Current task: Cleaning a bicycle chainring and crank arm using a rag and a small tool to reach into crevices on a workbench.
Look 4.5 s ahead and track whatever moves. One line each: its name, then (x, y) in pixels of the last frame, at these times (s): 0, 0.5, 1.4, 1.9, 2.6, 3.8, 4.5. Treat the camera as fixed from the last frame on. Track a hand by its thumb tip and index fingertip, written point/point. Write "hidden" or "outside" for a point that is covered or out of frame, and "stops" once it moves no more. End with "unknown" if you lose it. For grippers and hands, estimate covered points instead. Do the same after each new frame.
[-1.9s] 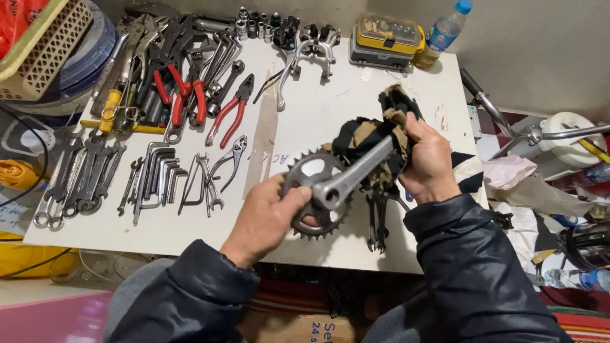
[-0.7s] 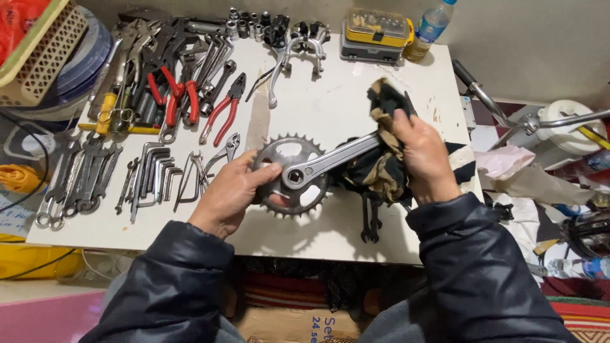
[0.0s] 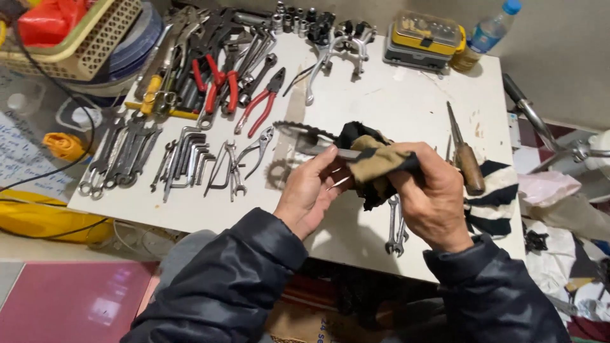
silver crank arm with chainring: (322, 148) (301, 116) (374, 135) (362, 125) (359, 124) (359, 142) (364, 145)
black and tan rag: (376, 164) (381, 164) (365, 191) (365, 191) (358, 173) (364, 182) (360, 176)
left hand: (335, 147)/(339, 154) (311, 129)/(315, 121) (344, 155)/(362, 172) (352, 169)/(361, 161) (350, 166)/(354, 173) (353, 170)/(361, 175) (351, 170)/(347, 158)
right hand: (385, 162)/(383, 156) (409, 154)/(401, 142) (353, 167)/(358, 172) (365, 162)/(363, 164) (357, 176)/(363, 161) (338, 189)/(341, 196) (358, 186)/(357, 193)

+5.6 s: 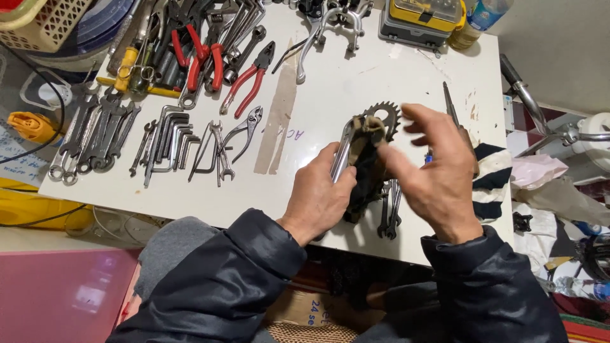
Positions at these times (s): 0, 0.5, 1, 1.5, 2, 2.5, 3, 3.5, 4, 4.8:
silver crank arm with chainring: (345, 143) (346, 145) (329, 140) (321, 147) (323, 160) stops
black and tan rag: (365, 162) (367, 160) (369, 180) (427, 122) (382, 172) (383, 183) (405, 135) (377, 182) (375, 190) (403, 195)
left hand: (349, 167)/(352, 152) (348, 180)/(334, 146) (344, 166)/(321, 137) (333, 173)/(308, 141) (342, 188)/(312, 154) (341, 186)/(314, 163) (333, 185)/(320, 166) (336, 195)/(318, 180) (321, 191)/(315, 184) (316, 196)/(314, 181)
right hand: (384, 145)/(402, 106) (370, 158)/(378, 156) (399, 173)/(403, 166) (467, 139)/(490, 110) (390, 192)/(385, 176) (371, 191)/(377, 183) (445, 159)/(456, 125) (402, 179)/(390, 176) (364, 172)/(356, 172) (336, 193)/(335, 185)

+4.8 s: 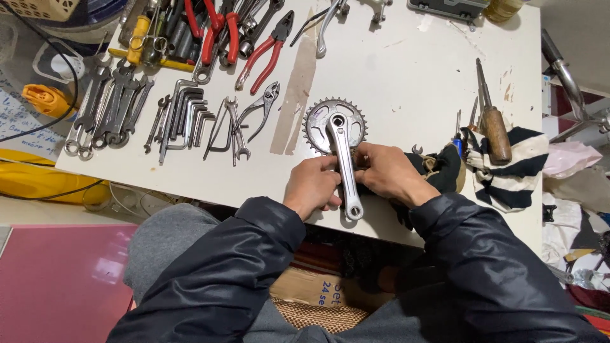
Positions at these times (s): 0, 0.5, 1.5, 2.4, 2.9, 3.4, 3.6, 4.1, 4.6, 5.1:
black and tan rag: (427, 179) (429, 177) (379, 185) (389, 165) (395, 162) (393, 165) (396, 163) (395, 163) (392, 163) (390, 165)
left hand: (335, 177)/(333, 162) (344, 176)/(339, 166) (307, 159)/(312, 128) (320, 141)/(323, 118) (314, 125)/(335, 103) (312, 113)/(333, 113) (311, 120)/(336, 106) (311, 111)/(322, 103) (303, 106)/(306, 106) (301, 106)/(300, 105)
right hand: (355, 175)/(354, 166) (361, 174)/(352, 164) (352, 175)/(348, 138) (354, 139)/(348, 109) (359, 122)/(347, 120) (352, 130)/(352, 129) (358, 121)/(362, 125) (358, 124)/(361, 126) (359, 134)/(354, 137) (355, 128)/(359, 129)

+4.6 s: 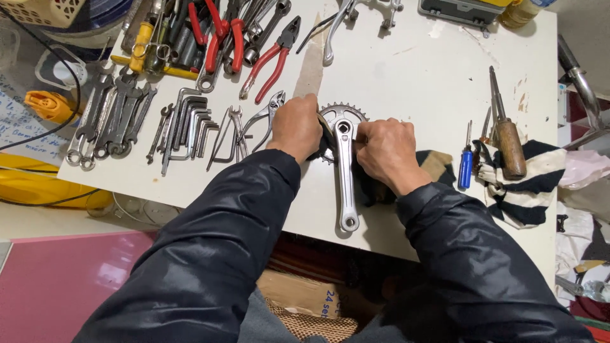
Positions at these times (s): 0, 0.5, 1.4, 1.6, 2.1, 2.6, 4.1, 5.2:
silver crank arm with chainring: (344, 143) (342, 143) (350, 139) (352, 138) (360, 137) (360, 120) (358, 64) (345, 40)
black and tan rag: (400, 176) (398, 177) (381, 177) (380, 178) (382, 180) (382, 166) (468, 126) (399, 125)
left hand: (309, 116)/(311, 115) (306, 116)/(305, 115) (349, 138)/(329, 129) (360, 153)/(336, 150) (369, 140)/(345, 155) (364, 134)/(334, 108) (351, 68)/(346, 72) (342, 57)/(351, 43)
right hand: (366, 145)/(361, 148) (362, 138)/(366, 139) (371, 141)/(377, 140) (371, 142)/(378, 142) (375, 143)/(380, 145) (386, 126)/(391, 132) (541, 80)/(548, 95) (411, 102)/(407, 85)

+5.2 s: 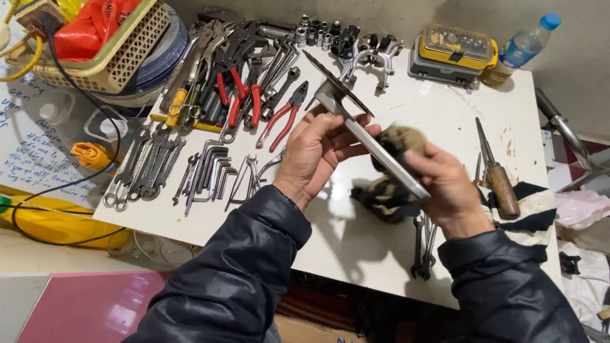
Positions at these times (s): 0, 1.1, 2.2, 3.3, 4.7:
silver crank arm with chainring: (343, 107) (359, 124) (354, 126) (371, 150) (375, 154)
black and tan rag: (393, 171) (399, 198) (400, 199) (425, 172) (441, 174)
left hand: (341, 119)/(349, 108) (362, 147)/(349, 118) (360, 135)/(342, 129) (380, 167)/(367, 139) (371, 159)/(353, 185)
right hand: (401, 153)/(397, 139) (373, 184)/(384, 197) (379, 176)/(383, 175) (447, 132)/(413, 155) (461, 132)/(445, 158)

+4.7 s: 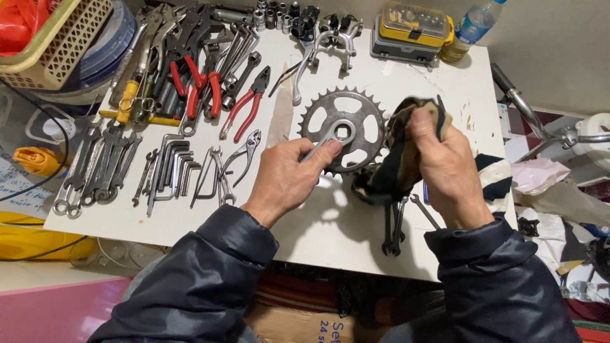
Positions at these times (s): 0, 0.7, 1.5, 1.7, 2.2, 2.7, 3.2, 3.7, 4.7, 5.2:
silver crank arm with chainring: (338, 135) (353, 151) (353, 150) (356, 159) (358, 159) (358, 157) (357, 177) (357, 178) (349, 167) (357, 150)
black and tan rag: (402, 151) (396, 147) (393, 152) (387, 161) (388, 162) (399, 152) (379, 185) (386, 175) (391, 170) (390, 173)
left hand: (334, 141)/(319, 169) (350, 162)/(330, 178) (351, 160)/(331, 185) (356, 170)/(339, 190) (359, 169)/(341, 187) (358, 168)/(340, 186) (359, 191)/(338, 197) (359, 192)/(340, 197) (338, 184)/(314, 185) (340, 170)/(322, 178)
right hand: (419, 106)/(405, 135) (385, 137)/(388, 120) (408, 109)/(372, 110) (384, 148)/(375, 131) (366, 131)/(374, 117) (402, 111)/(409, 101) (364, 148)/(361, 142) (371, 131)/(373, 133) (401, 110)/(405, 129) (395, 124)/(398, 139)

